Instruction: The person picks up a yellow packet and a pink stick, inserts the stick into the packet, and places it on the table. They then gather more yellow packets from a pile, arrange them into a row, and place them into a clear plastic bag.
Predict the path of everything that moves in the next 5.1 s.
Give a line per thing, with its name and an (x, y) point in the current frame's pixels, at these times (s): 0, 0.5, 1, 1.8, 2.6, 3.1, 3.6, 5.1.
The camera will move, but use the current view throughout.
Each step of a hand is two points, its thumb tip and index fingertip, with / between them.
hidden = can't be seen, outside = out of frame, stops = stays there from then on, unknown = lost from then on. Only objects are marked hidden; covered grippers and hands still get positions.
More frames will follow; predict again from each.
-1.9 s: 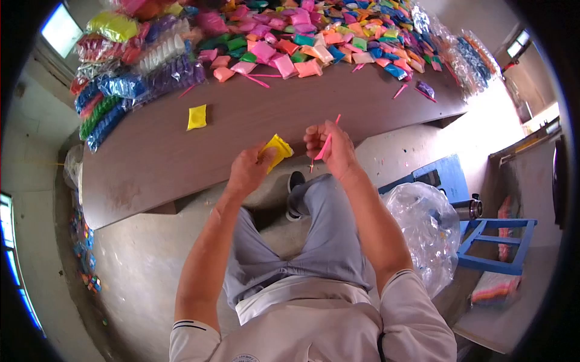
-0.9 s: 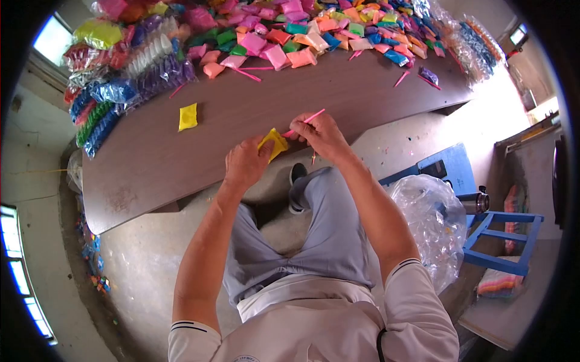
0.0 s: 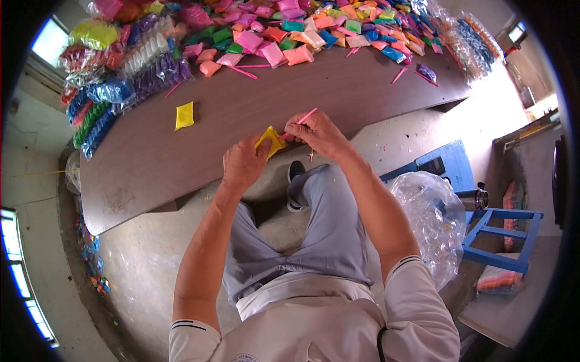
yellow clay packet: (271, 142) (271, 142) (271, 143) (271, 144) (274, 130) (268, 141) (263, 138) (259, 138)
pink plastic stick: (300, 122) (301, 122) (301, 123) (295, 120) (306, 112) (306, 125) (301, 125) (297, 121)
left hand: (269, 140)/(259, 144) (268, 139)/(260, 142) (269, 139)/(261, 140) (269, 140)/(261, 145) (265, 140)/(266, 130) (268, 148)/(264, 136) (262, 142)/(256, 140) (261, 141)/(256, 141)
right hand: (287, 128)/(288, 131) (288, 125)/(289, 129) (289, 127)/(289, 131) (284, 126)/(285, 132) (293, 111)/(291, 120) (293, 123)/(287, 130) (288, 124)/(283, 131) (286, 120)/(281, 129)

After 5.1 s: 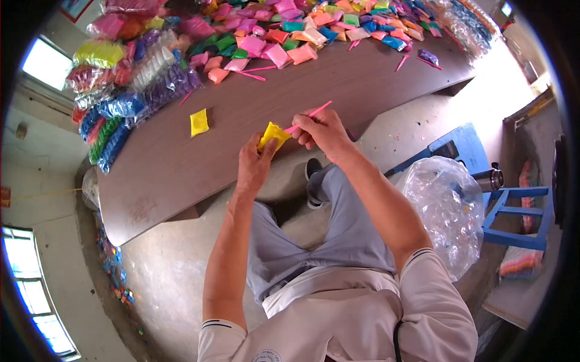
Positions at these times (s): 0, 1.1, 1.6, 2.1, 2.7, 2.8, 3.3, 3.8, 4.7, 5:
pink plastic stick: (308, 117) (297, 113) (297, 111) (284, 112) (349, 109) (385, 109) (314, 109) (299, 109) (297, 108) (294, 116)
right hand: (298, 117)/(294, 126) (284, 115)/(281, 122) (287, 111)/(283, 119) (280, 124)/(284, 120) (337, 117)/(343, 121) (375, 113)/(381, 119) (306, 104)/(301, 122) (289, 110)/(288, 123) (287, 110)/(292, 122) (287, 119)/(295, 128)

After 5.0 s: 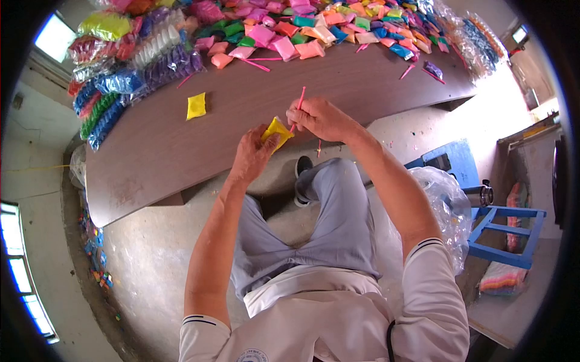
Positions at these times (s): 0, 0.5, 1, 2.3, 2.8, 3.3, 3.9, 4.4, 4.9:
pink plastic stick: (297, 110) (297, 112) (299, 111) (307, 103) (303, 107) (298, 115) (321, 101) (300, 115) (300, 113)
right hand: (290, 111)/(296, 121) (288, 117)/(296, 124) (290, 117)/(297, 128) (299, 103)/(296, 118) (292, 112)/(293, 118) (289, 122)/(294, 133) (313, 99)/(314, 118) (289, 126)/(286, 130) (287, 122)/(283, 128)

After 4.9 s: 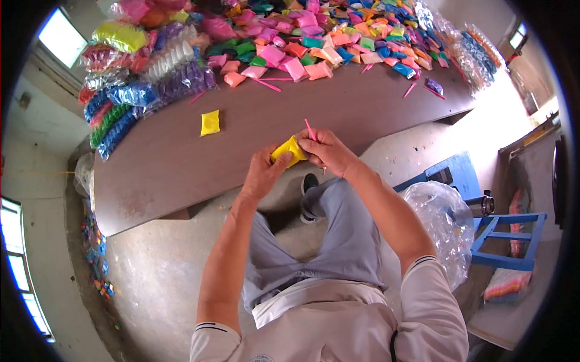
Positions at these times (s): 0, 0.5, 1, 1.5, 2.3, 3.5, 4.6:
pink plastic stick: (312, 133) (327, 131) (330, 136) (330, 131) (327, 131) stops
right hand: (300, 141)/(296, 147) (327, 109)/(312, 128) (327, 126)/(320, 141) (329, 122)/(320, 137) (323, 125)/(317, 141) (319, 129)/(315, 143) (320, 132)/(314, 142)

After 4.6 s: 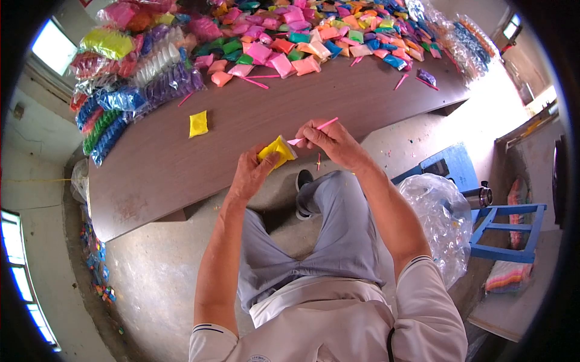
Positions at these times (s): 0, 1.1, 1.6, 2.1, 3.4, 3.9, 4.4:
yellow clay packet: (277, 152) (278, 152) (270, 153) (262, 142) (288, 145) (288, 146) hidden
pink plastic stick: (314, 130) (325, 117) (285, 135) (285, 126) (319, 134) (313, 138) (281, 134)
left hand: (278, 153)/(277, 156) (278, 151)/(276, 156) (273, 150)/(274, 156) (238, 143)/(260, 151) (287, 148)/(279, 154) (288, 150)/(279, 154) (287, 157)/(279, 157)
right hand: (306, 129)/(301, 139) (316, 110)/(306, 123) (278, 142)/(281, 147) (274, 136)/(277, 138) (304, 137)/(305, 137) (303, 135)/(305, 139) (279, 135)/(288, 138)

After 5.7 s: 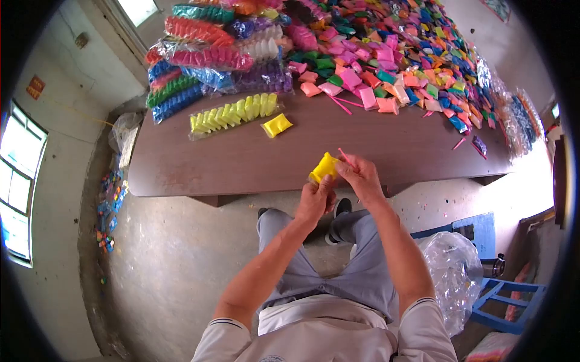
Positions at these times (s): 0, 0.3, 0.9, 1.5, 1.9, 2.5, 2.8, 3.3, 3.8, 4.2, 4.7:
yellow clay packet: (324, 168) (339, 167) (313, 124) stops
pink plastic stick: (346, 157) (351, 149) (323, 104) (227, 108) (227, 96) (244, 81) (254, 73) (271, 61) (267, 66) (262, 43) (259, 25)
clear bag of pink packets: (210, 57) (210, 57) (210, 57) (210, 57) (208, 95) (214, 80) (252, 87) (254, 87) (247, 78) (238, 54) (243, 37)
left hand: (328, 175)/(334, 187) (321, 172)/(327, 185) (213, 146)/(214, 156) (231, 148)/(227, 153) (230, 147)/(226, 153) (231, 147)/(226, 153) (230, 147)/(225, 153) (242, 131)/(235, 142) (249, 98)/(252, 108) (235, 62)/(229, 72) (233, 31)/(227, 38)
right hand: (341, 162)/(340, 168) (343, 156)/(343, 160) (319, 110)/(325, 111) (225, 108)/(228, 84) (231, 106)/(237, 92) (235, 60)/(241, 43) (271, 71)/(268, 49) (273, 77)/(275, 53) (268, 75)/(270, 54) (258, 49)/(265, 41) (261, 31)/(267, 27)

